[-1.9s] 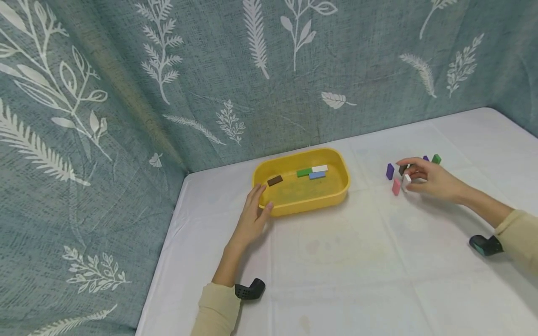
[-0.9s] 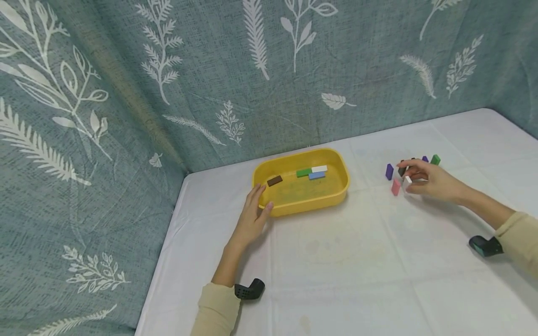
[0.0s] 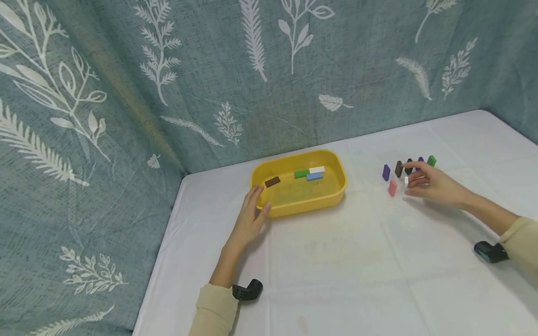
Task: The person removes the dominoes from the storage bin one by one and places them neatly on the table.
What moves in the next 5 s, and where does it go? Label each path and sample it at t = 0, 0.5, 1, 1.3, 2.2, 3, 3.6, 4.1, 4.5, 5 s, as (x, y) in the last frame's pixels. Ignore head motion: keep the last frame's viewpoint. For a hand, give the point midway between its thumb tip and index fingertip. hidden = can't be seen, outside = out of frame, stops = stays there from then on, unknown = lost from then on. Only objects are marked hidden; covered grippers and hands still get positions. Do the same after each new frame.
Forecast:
brown domino: (272, 182) (272, 182) (272, 182) (272, 182) (272, 182) (272, 182) (272, 182) (272, 182) (270, 189) (264, 198)
right hand: (391, 178) (388, 178) (388, 178) (396, 177) (411, 174) (315, 149) (276, 159) (263, 170) (256, 183) (254, 186)

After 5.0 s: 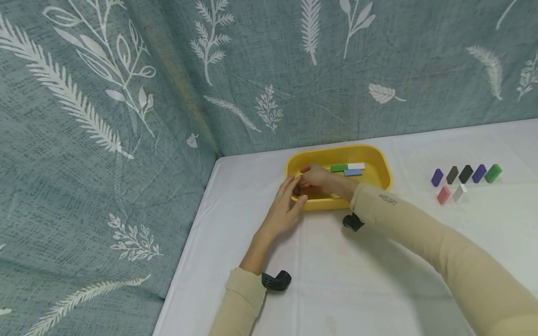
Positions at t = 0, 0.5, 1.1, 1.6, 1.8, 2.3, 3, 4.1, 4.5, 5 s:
brown domino: (298, 189) (297, 192) (298, 190) (298, 189) (301, 183) (336, 155) (403, 161) (481, 190) (474, 190) (473, 188)
right hand: (289, 176) (283, 180) (282, 181) (282, 178) (290, 171) (324, 143) (385, 143) (461, 173) (455, 178) (453, 179)

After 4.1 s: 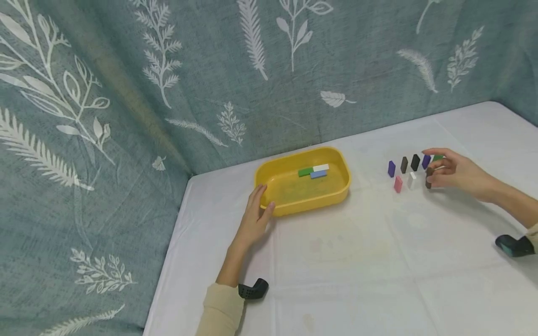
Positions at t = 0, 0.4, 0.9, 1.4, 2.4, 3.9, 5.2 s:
right hand: (409, 165) (405, 170) (404, 171) (403, 170) (405, 170) (361, 155) (303, 152)

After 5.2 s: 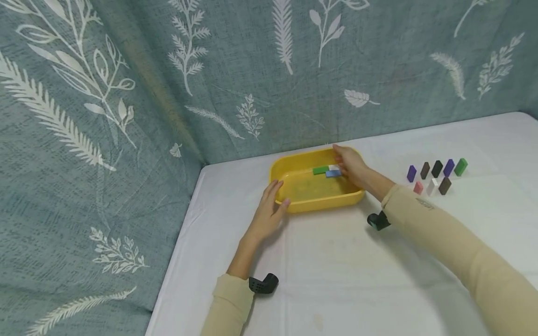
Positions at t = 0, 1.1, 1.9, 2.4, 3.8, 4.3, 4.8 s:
light blue domino: (333, 174) (304, 184) (282, 190) hidden (282, 189) stops
right hand: (321, 151) (291, 174) (270, 180) (268, 181) (274, 178) stops

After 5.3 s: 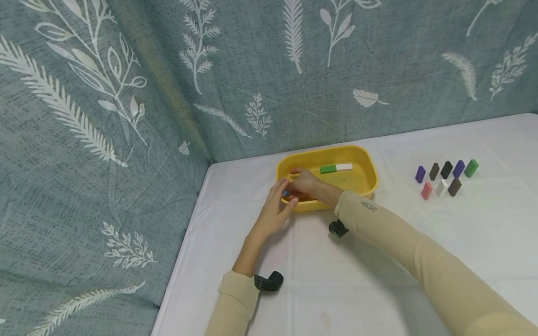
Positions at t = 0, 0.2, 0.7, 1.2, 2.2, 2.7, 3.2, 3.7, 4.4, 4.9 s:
light blue domino: (286, 193) (290, 188) (329, 158) (414, 131) (485, 183) (480, 185) (486, 187) (487, 188) (485, 187) (482, 187)
right hand: (276, 179) (280, 175) (319, 148) (400, 123) (474, 168) (473, 171) (475, 169) (483, 166) (478, 169) (476, 171)

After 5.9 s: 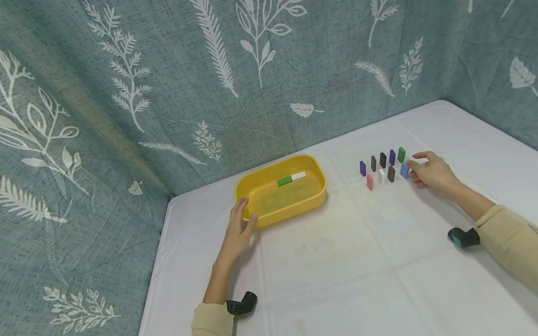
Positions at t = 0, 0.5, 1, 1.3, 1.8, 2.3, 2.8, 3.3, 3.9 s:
green domino: (285, 180) (285, 180) (285, 180) (285, 180) (285, 180) (285, 180) (285, 180) (285, 180) (264, 193)
right hand: (397, 159) (398, 159) (406, 158) (396, 157) (351, 166) (310, 159) (284, 162) (270, 167) (253, 186)

